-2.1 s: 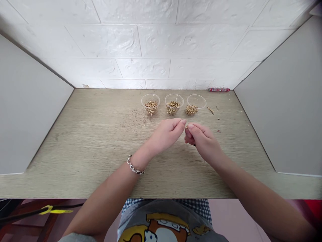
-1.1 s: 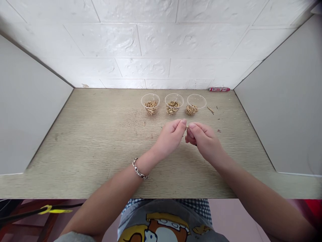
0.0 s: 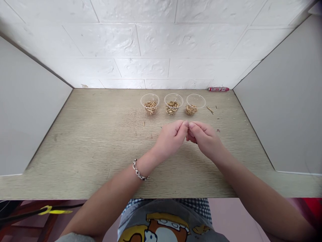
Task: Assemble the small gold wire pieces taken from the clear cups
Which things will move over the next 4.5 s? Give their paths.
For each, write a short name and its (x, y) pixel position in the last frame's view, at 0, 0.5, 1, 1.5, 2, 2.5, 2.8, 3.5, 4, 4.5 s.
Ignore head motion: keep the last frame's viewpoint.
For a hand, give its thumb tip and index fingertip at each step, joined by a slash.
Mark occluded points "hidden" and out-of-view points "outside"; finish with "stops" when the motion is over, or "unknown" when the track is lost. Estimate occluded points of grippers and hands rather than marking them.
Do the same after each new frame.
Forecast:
left hand: (188, 122)/(189, 138) (187, 120)/(186, 136) (188, 121)/(186, 136) (188, 121)/(187, 137) (188, 120)/(188, 137) (188, 121)/(187, 139) (189, 121)/(187, 138) (186, 119)/(182, 134) (184, 122)/(176, 132) (183, 123)/(177, 132)

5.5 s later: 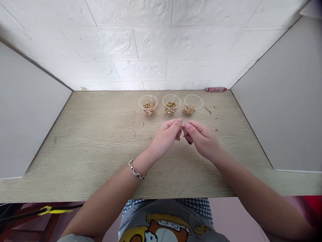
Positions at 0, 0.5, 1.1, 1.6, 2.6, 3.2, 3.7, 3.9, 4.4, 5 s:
left hand: (182, 119)/(177, 133) (185, 122)/(183, 138) (185, 124)/(185, 138) (184, 123)/(180, 138) (187, 124)/(179, 137) (186, 125)/(178, 137) (186, 120)/(180, 136) (185, 117)/(179, 134) (169, 111)/(178, 134) (172, 114)/(184, 135)
right hand: (185, 125)/(188, 137) (185, 126)/(194, 138) (187, 124)/(192, 139) (187, 126)/(191, 140) (187, 126)/(192, 138) (188, 130)/(191, 140) (187, 126)/(191, 137) (187, 126)/(190, 138) (185, 126)/(180, 125) (187, 125)/(184, 129)

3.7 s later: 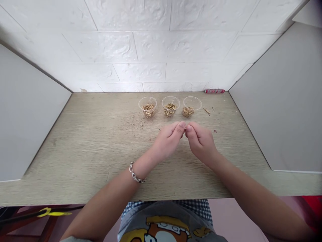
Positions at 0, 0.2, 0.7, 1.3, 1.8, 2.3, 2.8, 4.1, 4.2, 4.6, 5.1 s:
small gold wire piece: (185, 128) (184, 127) (180, 128) (182, 128) (180, 133) (176, 139) (177, 136) (185, 137) (183, 140) stops
left hand: (185, 121)/(180, 137) (184, 119)/(178, 135) (168, 112)/(177, 136) (171, 115)/(184, 136) (194, 139)/(189, 159) (187, 152)/(189, 158) (176, 137)/(175, 144) (199, 144)/(181, 157) (199, 147)/(182, 156) (201, 151)/(184, 154) (197, 147)/(193, 156)
right hand: (186, 127)/(190, 138) (186, 127)/(189, 139) (185, 127)/(179, 127) (186, 127)/(183, 131) (181, 130)/(180, 135) (177, 137)/(178, 142) (180, 135)/(177, 137) (181, 131)/(195, 141) (181, 133)/(194, 143) (179, 137)/(191, 146) (180, 136)/(189, 147)

